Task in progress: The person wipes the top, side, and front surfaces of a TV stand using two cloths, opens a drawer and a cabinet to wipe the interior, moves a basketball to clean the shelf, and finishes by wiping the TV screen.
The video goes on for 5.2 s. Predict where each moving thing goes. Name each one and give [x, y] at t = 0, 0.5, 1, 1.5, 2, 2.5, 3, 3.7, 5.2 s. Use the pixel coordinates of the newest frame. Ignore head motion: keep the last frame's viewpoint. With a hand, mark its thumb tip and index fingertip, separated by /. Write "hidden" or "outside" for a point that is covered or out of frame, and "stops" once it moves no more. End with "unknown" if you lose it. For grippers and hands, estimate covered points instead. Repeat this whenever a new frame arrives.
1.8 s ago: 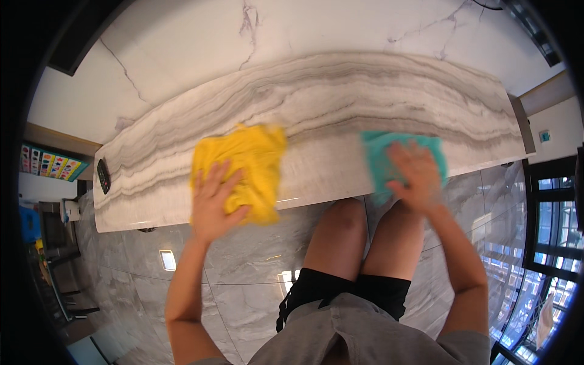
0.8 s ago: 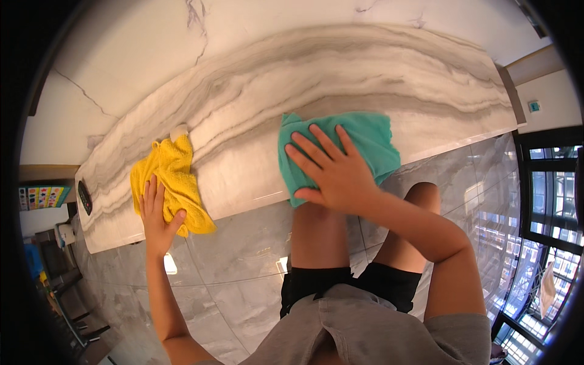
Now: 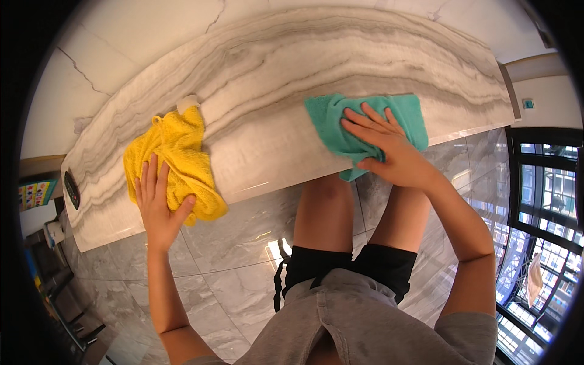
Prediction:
yellow cloth: hidden hidden [175, 162] [175, 162] [214, 155] [407, 106] [400, 44] [414, 40] [415, 112]
teal cloth: [367, 128] [367, 128] [368, 126] [305, 133] [475, 90] [396, 41] [483, 58] [491, 93] [491, 117]
right hand: [363, 166]/[343, 125] [363, 164]/[343, 122] [365, 162]/[344, 121] [259, 187]/[239, 142] [467, 82]/[469, 67] [387, 58]/[368, 36] [478, 46]/[476, 39] [479, 82]/[481, 70] [493, 116]/[490, 112]

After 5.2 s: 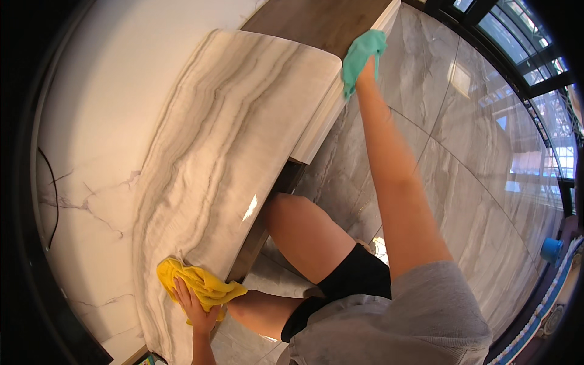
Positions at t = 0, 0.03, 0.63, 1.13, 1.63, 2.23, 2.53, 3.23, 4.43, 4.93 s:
yellow cloth: [199, 284] [200, 283] [201, 277] [202, 278] [203, 276] [205, 279] [202, 270] [207, 243] [262, 92] [237, 67]
teal cloth: [361, 57] [362, 55] [362, 68] [357, 76] [348, 100] [379, 47] [333, 134] [391, 53] [309, 63] [337, 70]
left hand: [217, 298]/[191, 278] [217, 298]/[191, 278] [219, 295]/[194, 274] [221, 296]/[195, 275] [222, 294]/[197, 273] [223, 297]/[197, 273] [225, 289]/[202, 265] [233, 275]/[210, 242] [268, 95]/[253, 72] [238, 62]/[236, 51]
right hand: [358, 54]/[355, 50] [361, 49]/[356, 46] [356, 61]/[351, 55] [352, 79]/[346, 71] [353, 100]/[336, 93] [387, 42]/[376, 36] [333, 126]/[327, 116] [403, 29]/[391, 28] [269, 57]/[268, 51] [336, 74]/[322, 60]

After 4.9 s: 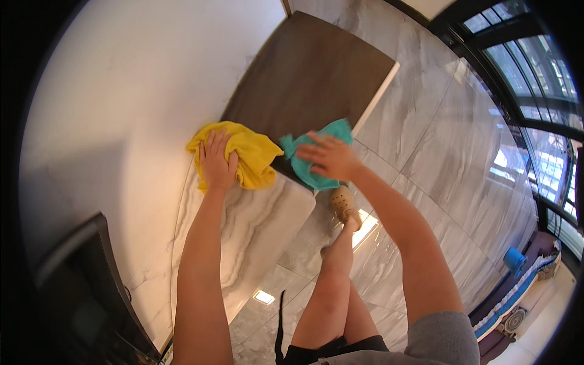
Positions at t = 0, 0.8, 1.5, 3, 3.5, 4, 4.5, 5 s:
yellow cloth: [235, 153] [313, 166] [279, 93] [342, 45] [333, 52] [335, 49] stops
teal cloth: [318, 155] [331, 72] [332, 43] [354, 79] [341, 69] [337, 57] [340, 55] [345, 51]
left hand: [236, 150]/[230, 133] [324, 161]/[295, 155] [278, 84]/[253, 78] [348, 53]/[331, 37] [333, 58]/[327, 36] [334, 56]/[330, 32] stops
right hand: [317, 159]/[306, 143] [309, 91]/[295, 78] [324, 33]/[320, 27] [335, 77]/[325, 78] [333, 61]/[330, 59] [336, 59]/[332, 54] [337, 59]/[333, 54] [346, 60]/[342, 54]

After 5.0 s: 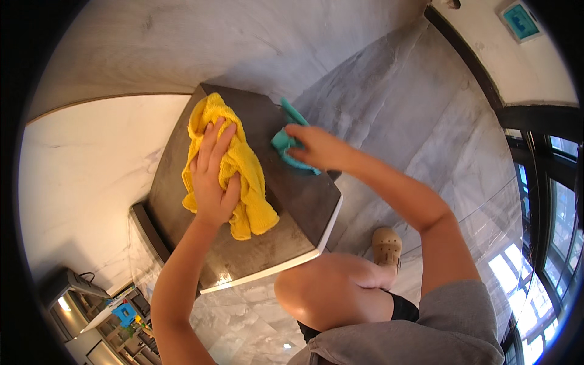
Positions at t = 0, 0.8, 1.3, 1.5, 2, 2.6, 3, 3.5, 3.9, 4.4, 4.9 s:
yellow cloth: [228, 167] [225, 169] [217, 154] [214, 156] [229, 164] [248, 192] [216, 167] stops
teal cloth: [293, 141] [265, 133] [321, 198] [296, 190] [327, 182] [340, 175] stops
left hand: [232, 173]/[231, 127] [229, 169]/[225, 126] [213, 144]/[203, 111] [212, 147]/[201, 113] [236, 165]/[232, 129] [258, 198]/[245, 155] [213, 167]/[206, 134] stops
right hand: [286, 159]/[285, 146] [257, 134]/[257, 121] [318, 229]/[300, 198] [297, 209]/[281, 180] [318, 185]/[311, 165] [336, 178]/[334, 170] [333, 179]/[330, 172] [336, 177]/[334, 171] [336, 178]/[333, 171] [337, 185]/[335, 179] [335, 182]/[333, 176]

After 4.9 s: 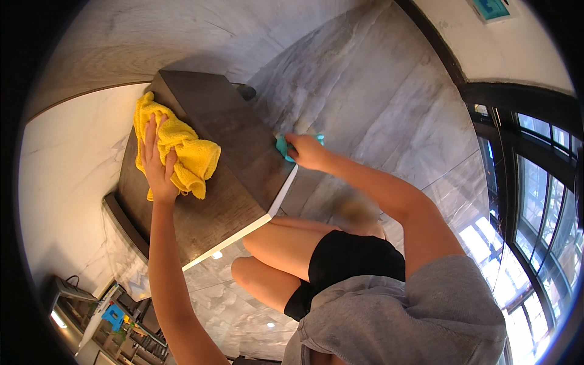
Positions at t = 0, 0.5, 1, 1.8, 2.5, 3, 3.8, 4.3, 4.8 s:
teal cloth: [290, 147] [291, 153] [291, 150] [285, 148] [287, 169] [297, 171] [312, 188] [306, 157] [273, 180]
right hand: [290, 154]/[288, 148] [291, 153]/[291, 147] [288, 154]/[286, 146] [289, 153]/[286, 145] [293, 173]/[295, 167] [296, 172]/[297, 165] [299, 170]/[300, 165] [297, 160]/[295, 154] [264, 205]/[242, 186]

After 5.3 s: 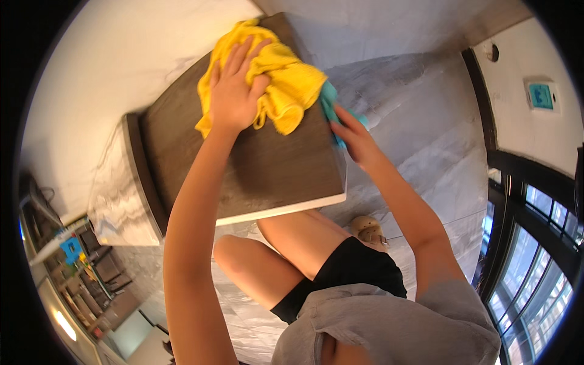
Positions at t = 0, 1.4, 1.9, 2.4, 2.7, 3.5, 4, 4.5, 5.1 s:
yellow cloth: [263, 78] [197, 183] [185, 226] [189, 208] [221, 203] [246, 196] [257, 222] [255, 238] hidden
teal cloth: [334, 109] [213, 93] [186, 168] [191, 205] [211, 196] [250, 214] [262, 249] [237, 260] [259, 282]
wooden drawer with white front: [274, 211] [274, 211] [274, 211] [274, 211] [274, 211] [274, 211] [237, 212] [231, 227] [231, 253]
left hand: [267, 75]/[268, 43] [207, 180]/[177, 161] [189, 229]/[167, 219] [179, 210]/[177, 198] [205, 202]/[208, 186] [231, 188]/[235, 179] [242, 212]/[247, 204] [238, 229]/[244, 218] [209, 261]/[211, 252]
right hand: [338, 119]/[331, 106] [205, 106]/[190, 97] [196, 177]/[180, 169] [206, 212]/[192, 211] [232, 213]/[220, 210] [239, 213]/[240, 208] [257, 257]/[259, 252] [263, 274]/[242, 274] [255, 295]/[242, 280]

